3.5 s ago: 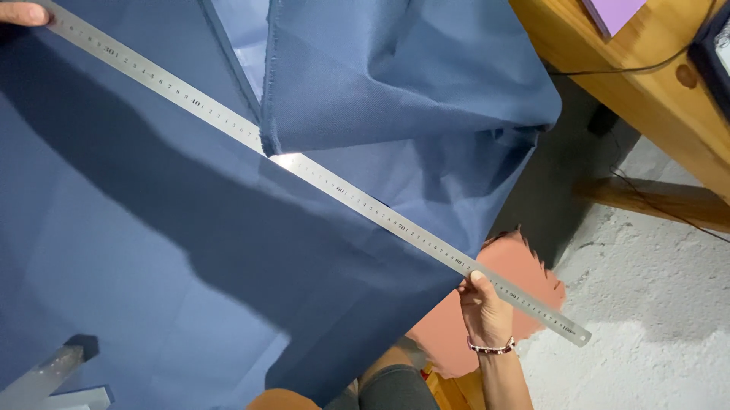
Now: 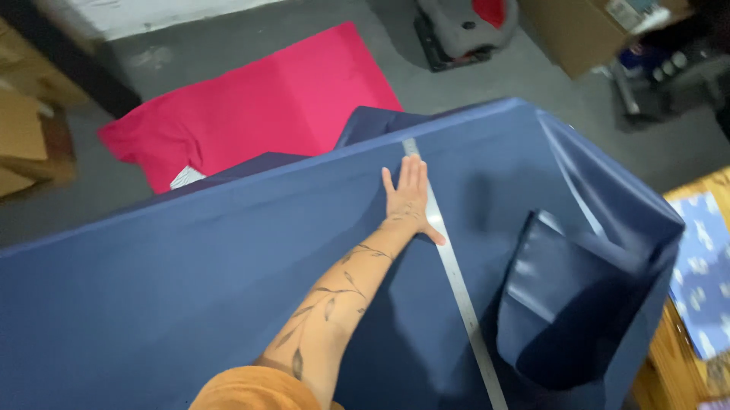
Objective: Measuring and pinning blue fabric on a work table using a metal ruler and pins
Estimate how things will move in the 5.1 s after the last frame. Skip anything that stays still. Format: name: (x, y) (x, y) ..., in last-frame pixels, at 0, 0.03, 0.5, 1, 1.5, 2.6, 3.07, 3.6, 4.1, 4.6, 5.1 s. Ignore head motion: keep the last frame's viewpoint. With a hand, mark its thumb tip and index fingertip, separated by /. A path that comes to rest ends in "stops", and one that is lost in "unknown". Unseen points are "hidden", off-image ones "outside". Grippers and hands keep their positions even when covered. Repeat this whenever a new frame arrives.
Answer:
long metal ruler: (469, 317) (470, 321) (465, 323) (515, 396) (716, 395) outside outside outside outside hidden hidden
left hand: (445, 244)/(422, 164) (445, 243)/(421, 164) (439, 241)/(416, 162) (489, 300)/(454, 259) (727, 357)/(705, 327) outside outside outside outside outside outside

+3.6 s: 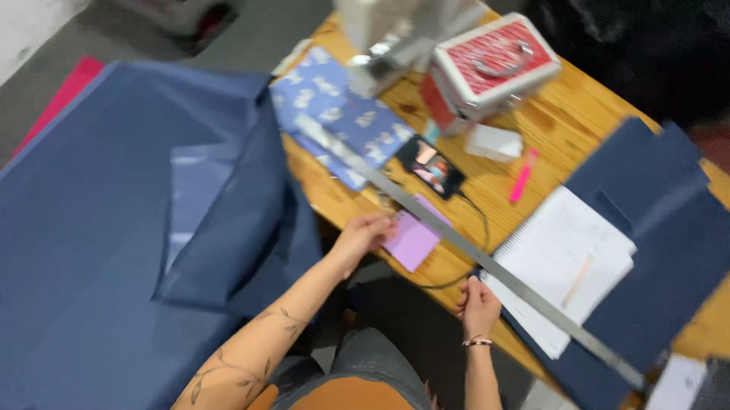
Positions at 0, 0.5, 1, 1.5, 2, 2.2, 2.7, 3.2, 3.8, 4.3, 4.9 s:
large blue fabric: (125, 239) (125, 239) (125, 239) (125, 239) (125, 239) (125, 239) (125, 239) (125, 239) (125, 239) (125, 239) (114, 328)
left hand: (390, 224)/(393, 222) (241, 361)/(250, 350) outside outside outside outside outside outside outside outside outside
right hand: (474, 279)/(461, 290) (301, 235)/(303, 250) (128, 365)/(146, 369) (90, 395)/(113, 397) (150, 385)/(125, 355) (148, 379)/(131, 352) (45, 371)/(49, 365) outside outside outside outside

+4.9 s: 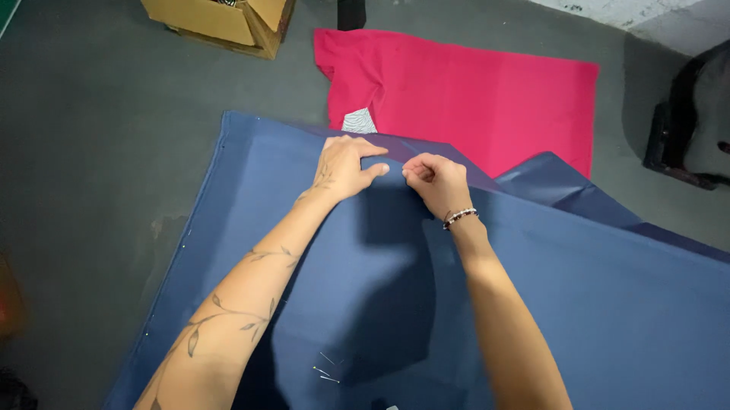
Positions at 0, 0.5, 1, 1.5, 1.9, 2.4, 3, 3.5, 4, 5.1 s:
sewing pin: (403, 172) (398, 164) (396, 166) (396, 165) (395, 162) (394, 164) (387, 159) stops
sewing pin: hidden hidden (278, 297) (278, 297) (278, 297) (278, 297) (278, 297) (278, 297) (278, 297) (342, 320)
left hand: (385, 166)/(386, 155) (383, 162)/(385, 157) (384, 160)/(388, 158) (381, 165)/(392, 159) (383, 168)/(395, 153) (380, 174)/(396, 145) (381, 171)/(387, 149) (356, 143)/(363, 128) (328, 171)/(311, 124) (447, 265)/(462, 218)
right hand: (406, 176)/(407, 170) (405, 177)/(404, 172) (402, 170)/(402, 171) (401, 167)/(400, 167) (401, 169)/(400, 164) (396, 175)/(415, 159) (404, 175)/(410, 164) (411, 186)/(408, 169) (374, 210)/(381, 167) (347, 346)/(347, 343)

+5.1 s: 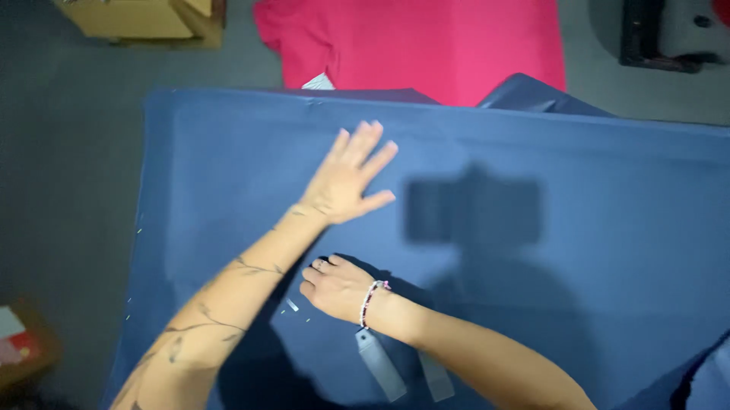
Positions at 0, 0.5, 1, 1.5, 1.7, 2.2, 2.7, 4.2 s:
sewing pin: (308, 271) (506, 165) (523, 129) (415, 211) (454, 171) (499, 146) (482, 119) (481, 114)
left hand: (388, 190)/(388, 139) (492, 141)/(486, 104) (477, 115)/(474, 94) (410, 187)/(417, 136) (420, 199)/(414, 133) (473, 131)/(466, 109) (466, 118)/(471, 111) (468, 118)/(479, 98)
right hand: (313, 291)/(313, 289) (504, 165)/(503, 162) (521, 125)/(523, 129) (430, 203)/(432, 202) (458, 175)/(457, 173) (497, 143)/(500, 147) (490, 122)/(491, 121) (491, 118)/(486, 119)

